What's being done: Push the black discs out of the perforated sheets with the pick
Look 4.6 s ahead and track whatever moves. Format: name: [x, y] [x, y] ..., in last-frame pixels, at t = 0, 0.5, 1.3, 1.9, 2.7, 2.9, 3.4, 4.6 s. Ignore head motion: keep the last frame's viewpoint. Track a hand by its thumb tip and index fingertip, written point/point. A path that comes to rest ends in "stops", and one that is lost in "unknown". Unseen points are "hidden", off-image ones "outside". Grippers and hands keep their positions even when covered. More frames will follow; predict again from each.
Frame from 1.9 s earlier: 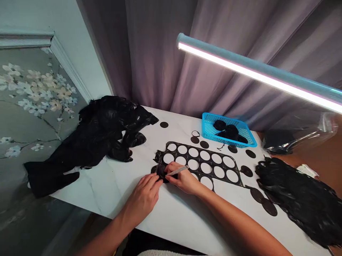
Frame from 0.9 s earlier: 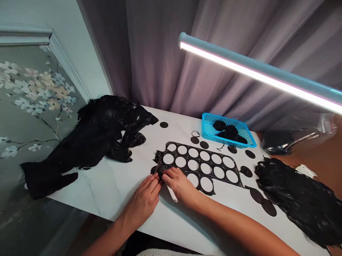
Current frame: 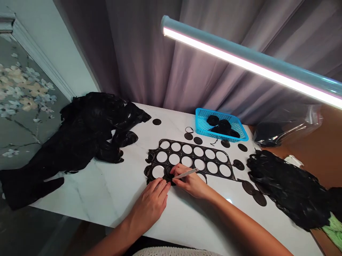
white pick tool: [185, 174] [185, 174] [278, 169] [307, 192] [246, 171] [242, 172] [255, 153] [226, 154]
black perforated sheet: [192, 161] [192, 162] [187, 163] [188, 160] [186, 159] stops
black discs: [170, 173] [170, 173] [237, 158] [259, 172] [282, 179] stops
bunch of thin black rings: hidden hidden hidden hidden [228, 165] [226, 165] [240, 148] [214, 151]
left hand: [165, 195]/[172, 185] [165, 194]/[174, 184] [165, 193]/[174, 184] [189, 194]/[200, 186] [218, 184]/[223, 171] [218, 184]/[224, 171] [217, 184]/[222, 169] [209, 175]/[212, 163]
right hand: [174, 179]/[176, 183] [174, 179]/[176, 184] [250, 159]/[247, 162] [276, 171]/[272, 175] [231, 169]/[235, 174] [229, 170]/[232, 174] [246, 150]/[247, 153] [215, 154]/[216, 157]

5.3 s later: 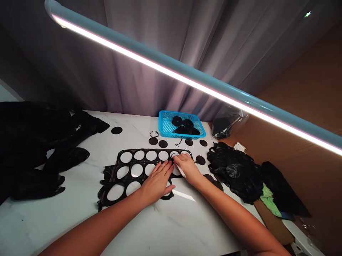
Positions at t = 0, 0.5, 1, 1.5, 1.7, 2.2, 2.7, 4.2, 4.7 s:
white pick tool: [180, 169] [200, 154] [190, 174] [188, 177] [207, 149] [175, 155] [172, 160] [175, 176] [192, 151]
bunch of thin black rings: [174, 157] [184, 154] [176, 170] [177, 169] [197, 148] [163, 158] [162, 158] [162, 172] [186, 146]
left hand: [175, 184]/[176, 167] [170, 190]/[175, 174] [169, 193]/[175, 178] [168, 192]/[174, 179] [167, 193]/[174, 179] [160, 181]/[162, 165] [160, 182]/[162, 166] [157, 196]/[162, 181] [154, 196]/[161, 181]
right hand: [177, 160]/[176, 163] [187, 155]/[192, 159] [179, 174]/[183, 178] [184, 168]/[182, 171] [198, 148]/[199, 152] [164, 159]/[169, 161] [164, 161]/[168, 163] [165, 177]/[170, 180] [186, 150]/[187, 154]

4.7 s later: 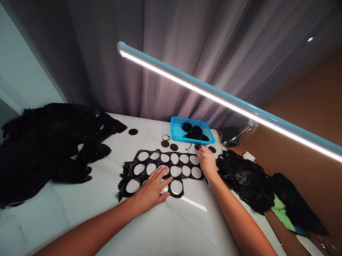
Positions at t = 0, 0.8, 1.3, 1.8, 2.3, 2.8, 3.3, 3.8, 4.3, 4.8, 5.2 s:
white pick tool: [203, 154] [174, 174] [184, 156] [177, 156] [174, 162] [196, 149] [207, 157] [177, 150] [160, 158] [158, 160] [172, 138]
bunch of thin black rings: [197, 149] [162, 171] [176, 158] [165, 160] [163, 160] [189, 148] [189, 156] [161, 156] [149, 157] [149, 157] [165, 139]
left hand: [167, 192]/[173, 179] [161, 195]/[162, 179] [159, 196]/[162, 181] [161, 177]/[163, 166] [160, 180]/[162, 167] [162, 180]/[163, 168] [140, 151]/[140, 152] [138, 155]/[139, 154] [148, 181]/[151, 169] [149, 182]/[152, 171] [148, 183]/[151, 172]
right hand: [197, 153]/[198, 156] [164, 175]/[169, 177] [181, 156]/[181, 160] [167, 158]/[171, 159] [165, 163]/[168, 166] [192, 148]/[194, 151] [194, 154]/[198, 156] [165, 151]/[170, 153] [150, 161]/[154, 163] [150, 162]/[152, 164] [168, 137]/[170, 140]

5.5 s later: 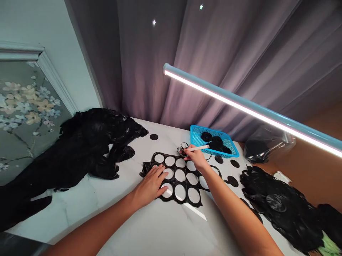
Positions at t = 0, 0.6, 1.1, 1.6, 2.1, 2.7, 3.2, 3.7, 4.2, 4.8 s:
white pick tool: [197, 149] [182, 174] [179, 176] [191, 164] [177, 179] [180, 177] [180, 168] [179, 174] [177, 192] [196, 148]
bunch of thin black rings: [182, 151] [169, 174] [167, 174] [172, 167] [161, 184] [156, 182] [145, 173] [155, 180] [152, 180] [147, 181]
left hand: [166, 187]/[170, 175] [163, 195]/[168, 182] [163, 195]/[168, 182] [163, 195]/[168, 183] [162, 190]/[164, 164] [157, 169]/[160, 166] [152, 168]/[156, 160] [160, 193]/[164, 180] [160, 193]/[162, 180] [158, 195]/[162, 182]
right hand: [184, 148]/[188, 151] [171, 177]/[178, 180] [169, 178]/[175, 181] [178, 164]/[182, 167] [169, 184]/[173, 185] [167, 184]/[173, 185] [168, 171]/[173, 174] [170, 178]/[173, 180] [170, 181]/[168, 183] [191, 146]/[190, 149]

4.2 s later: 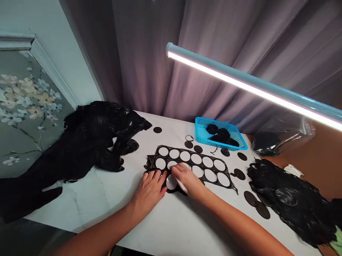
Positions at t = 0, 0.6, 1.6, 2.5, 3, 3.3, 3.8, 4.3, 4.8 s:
white pick tool: [181, 184] [200, 140] [171, 171] [183, 147] [174, 151] [174, 154] [175, 154] [208, 159] [220, 182]
bunch of thin black rings: [156, 173] [151, 173] [148, 173] [145, 172] [150, 158] [150, 160] [149, 159] [154, 155] [191, 192]
left hand: [164, 185]/[166, 172] [162, 187]/[166, 174] [160, 184]/[161, 174] [158, 184]/[161, 177] [162, 169]/[164, 160] [162, 171]/[163, 163] [161, 170]/[163, 163] [161, 155]/[164, 150] [196, 172]/[196, 167]
right hand: [174, 173]/[171, 175] [195, 139]/[194, 141] [162, 171]/[165, 174] [178, 147]/[176, 149] [165, 154]/[170, 155] [164, 157]/[169, 159] [172, 148]/[172, 151] [193, 166]/[200, 167] [204, 191]/[208, 190]

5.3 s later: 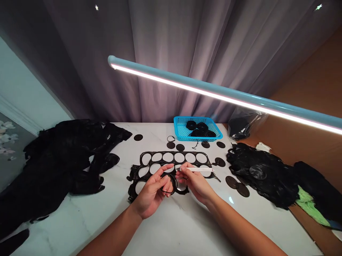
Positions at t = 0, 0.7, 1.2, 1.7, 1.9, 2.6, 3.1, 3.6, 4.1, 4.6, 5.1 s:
white pick tool: [196, 170] [188, 182] [196, 175] [197, 175] [196, 183] [192, 201] [192, 195] [192, 195] [208, 130] [203, 133] [195, 193]
bunch of thin black rings: [169, 184] [167, 182] [171, 177] [173, 175] [174, 175] [166, 185] [168, 187] [173, 181] [199, 126] [199, 127] [198, 131]
left hand: [170, 175]/[174, 165] [168, 179]/[171, 171] [161, 169]/[170, 167] [152, 163]/[170, 162] [156, 165]/[171, 164] [156, 167]/[173, 167] [155, 167]/[172, 164] [173, 184]/[177, 172] [167, 178]/[171, 173] [159, 172]/[162, 170] [165, 209]/[171, 193]
right hand: [181, 166]/[181, 170] [176, 180]/[183, 180] [183, 170]/[188, 176] [182, 172]/[190, 176] [179, 176]/[190, 177] [178, 187]/[181, 190] [174, 186]/[186, 187] [174, 181]/[188, 183] [198, 125]/[208, 128] [202, 130]/[206, 130] [182, 182]/[177, 181]

